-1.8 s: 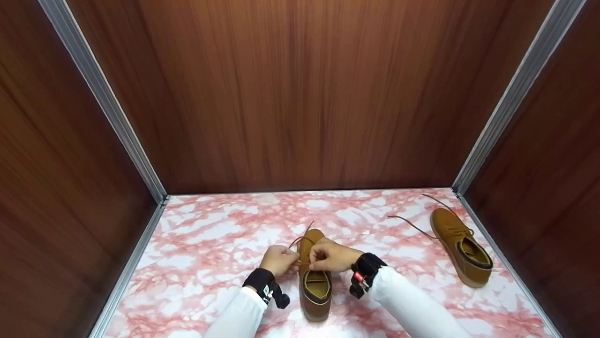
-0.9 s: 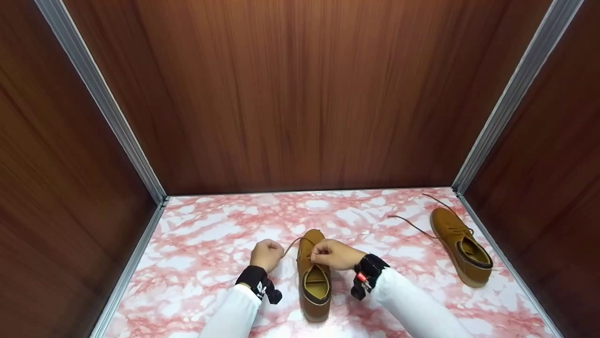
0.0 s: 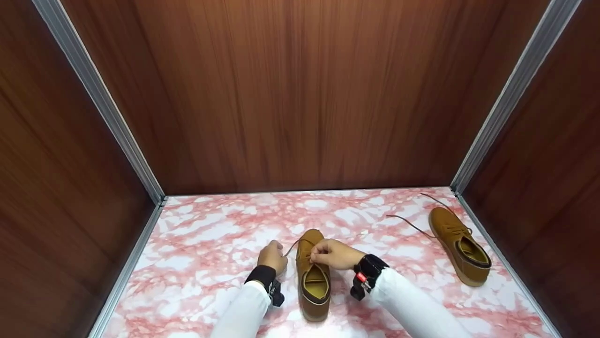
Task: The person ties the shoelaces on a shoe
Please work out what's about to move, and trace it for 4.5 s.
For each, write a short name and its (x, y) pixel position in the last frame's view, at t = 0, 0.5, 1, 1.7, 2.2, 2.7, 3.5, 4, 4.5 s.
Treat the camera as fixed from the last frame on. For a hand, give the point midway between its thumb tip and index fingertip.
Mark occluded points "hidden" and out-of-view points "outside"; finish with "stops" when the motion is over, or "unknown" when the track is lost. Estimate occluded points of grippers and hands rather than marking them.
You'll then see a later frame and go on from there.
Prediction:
brown shoelace: (302, 242) (304, 251) (303, 251) (306, 248) (308, 248) (307, 248) (305, 249) (307, 252) (312, 254)
left hand: (287, 250) (287, 259) (288, 256) (299, 244) (295, 243) (291, 243) (287, 246) (297, 254) (308, 254)
right hand: (317, 258) (317, 259) (317, 256) (323, 248) (324, 246) (327, 245) stops

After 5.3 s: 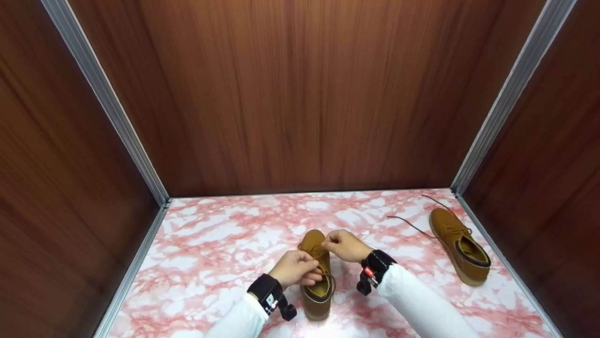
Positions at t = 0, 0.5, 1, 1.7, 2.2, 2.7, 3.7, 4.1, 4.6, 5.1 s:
right hand: (330, 245) (330, 244) (330, 244) (324, 241) (331, 235) (342, 235) (321, 279) (322, 279) (324, 277) (326, 275)

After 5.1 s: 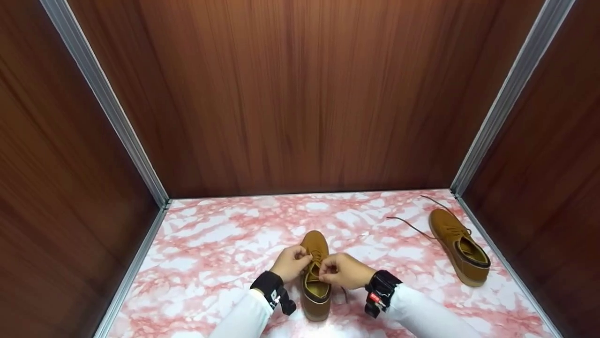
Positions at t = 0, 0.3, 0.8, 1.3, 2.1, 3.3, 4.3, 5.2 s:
right hand: (326, 276) (328, 272) (329, 269) (332, 265) (328, 261) (327, 261) (321, 253) (324, 253)

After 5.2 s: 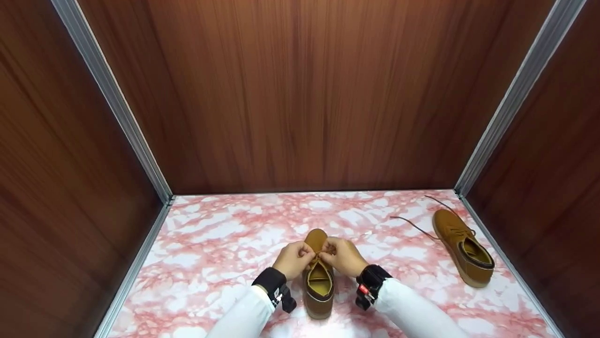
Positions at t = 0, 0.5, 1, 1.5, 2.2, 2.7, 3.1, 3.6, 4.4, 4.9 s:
right hand: (327, 251) (328, 252) (327, 252) (333, 250) (327, 253) (328, 253) (328, 253) (327, 253) (334, 262) (327, 269)

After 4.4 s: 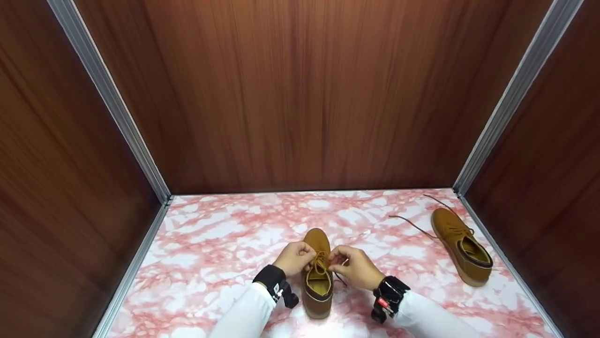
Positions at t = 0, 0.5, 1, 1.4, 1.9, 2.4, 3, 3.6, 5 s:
left hand: (320, 253) (319, 253) (316, 251) (310, 249) (304, 249) (298, 250) (295, 253) (308, 247) (294, 257)
right hand: (333, 261) (326, 269) (330, 258) (336, 253) (342, 249) (348, 248) (351, 252) (343, 254) (359, 253)

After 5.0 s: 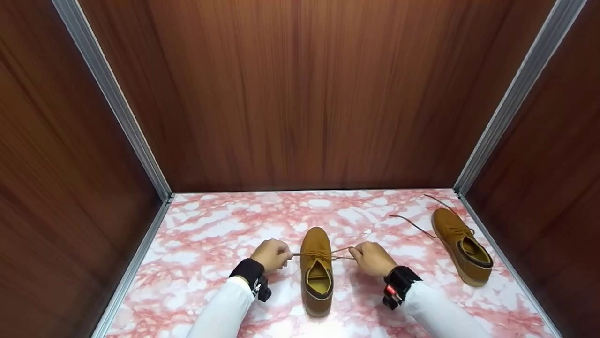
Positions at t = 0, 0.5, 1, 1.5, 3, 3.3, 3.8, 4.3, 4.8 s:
tan suede shoe: (317, 272) (317, 272) (317, 272) (317, 272) (316, 272) (316, 272) (312, 262) (292, 234) (279, 227)
brown shoelace: (318, 255) (318, 256) (318, 256) (318, 255) (318, 257) (318, 257) (313, 248) (294, 221) (280, 216)
left hand: (294, 255) (289, 258) (291, 259) (295, 252) (315, 275) (315, 277) (312, 271) (290, 240) (275, 231)
right hand: (359, 252) (365, 251) (362, 252) (360, 251) (335, 276) (332, 282) (323, 272) (303, 243) (291, 235)

